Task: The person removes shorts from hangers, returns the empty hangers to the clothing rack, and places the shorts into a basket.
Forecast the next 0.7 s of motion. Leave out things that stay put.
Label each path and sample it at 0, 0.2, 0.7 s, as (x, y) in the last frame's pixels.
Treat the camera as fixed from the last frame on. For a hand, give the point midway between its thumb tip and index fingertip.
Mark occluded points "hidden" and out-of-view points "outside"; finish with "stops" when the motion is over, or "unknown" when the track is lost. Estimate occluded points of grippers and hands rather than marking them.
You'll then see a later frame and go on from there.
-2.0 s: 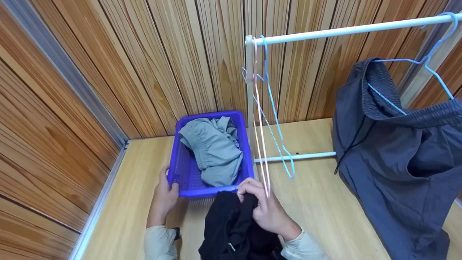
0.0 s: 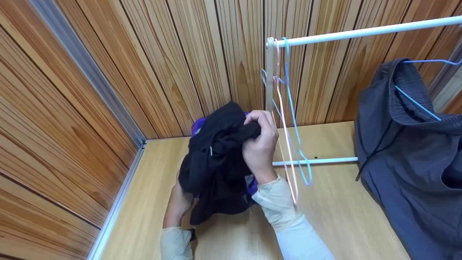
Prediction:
black shorts: (219, 162) (221, 156) (219, 142)
right hand: (250, 125) (249, 117) (240, 103)

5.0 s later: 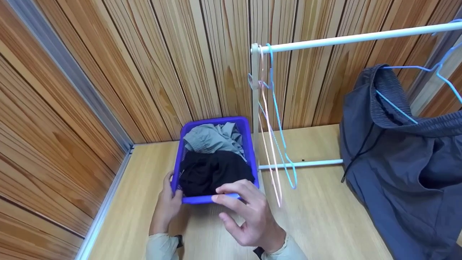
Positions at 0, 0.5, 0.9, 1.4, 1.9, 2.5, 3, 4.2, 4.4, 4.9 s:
dark gray drawstring shorts: (404, 165) (404, 165) (404, 165) (404, 165) (404, 165) (404, 165) (404, 165) (415, 170) stops
left hand: (180, 180) (180, 179) (180, 180) (180, 179) (180, 170) (217, 143) (244, 118) (261, 90) (262, 91) (264, 94)
right hand: (220, 206) (224, 226) (250, 232) (307, 205) (327, 186) (357, 157) (403, 136) outside outside outside

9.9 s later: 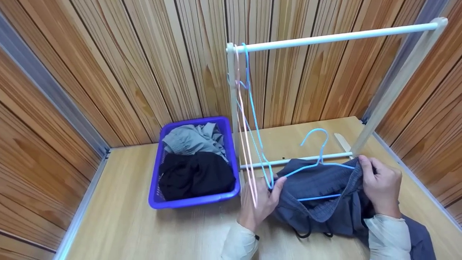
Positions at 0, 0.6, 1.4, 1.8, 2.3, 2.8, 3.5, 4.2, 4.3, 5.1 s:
dark gray drawstring shorts: (332, 202) (335, 202) (339, 201) (341, 200) (341, 200) (339, 204) (338, 206) (328, 209) stops
blue wire hanger: (319, 166) (317, 165) (312, 162) (308, 153) (307, 153) (306, 152) (311, 158) (311, 162) (313, 162) (313, 169)
left hand: (285, 181) (282, 180) (277, 182) (275, 179) (276, 180) (275, 178) (278, 182) (279, 182) (279, 182) (273, 184)
right hand: (367, 164) (391, 168) (411, 174) (415, 176) (411, 177) (391, 179) (399, 154) (336, 156) (331, 158) (330, 168)

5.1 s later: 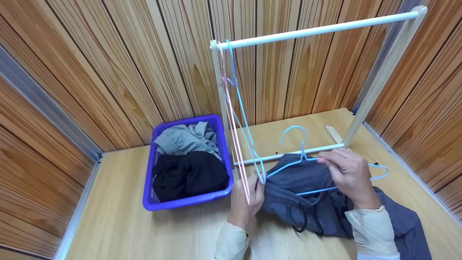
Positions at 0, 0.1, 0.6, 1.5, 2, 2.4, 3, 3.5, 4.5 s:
blue wire hanger: (305, 162) (306, 162) (325, 158) (347, 150) (350, 148) (349, 146) (342, 134) (331, 116) (278, 69)
left hand: (266, 179) (264, 179) (261, 179) (257, 178) (254, 176) (244, 172) (227, 143) (222, 115) (231, 99)
right hand: (320, 160) (321, 160) (343, 156) (367, 151) (368, 149) (368, 148) (360, 141) (351, 124) (292, 83)

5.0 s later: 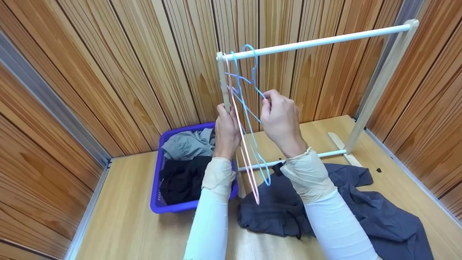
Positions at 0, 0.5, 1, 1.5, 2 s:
blue wire hanger: (253, 87) (250, 91) (249, 94) (253, 102) (253, 102)
right hand: (267, 99) (262, 103) (259, 108) (269, 109) (291, 123)

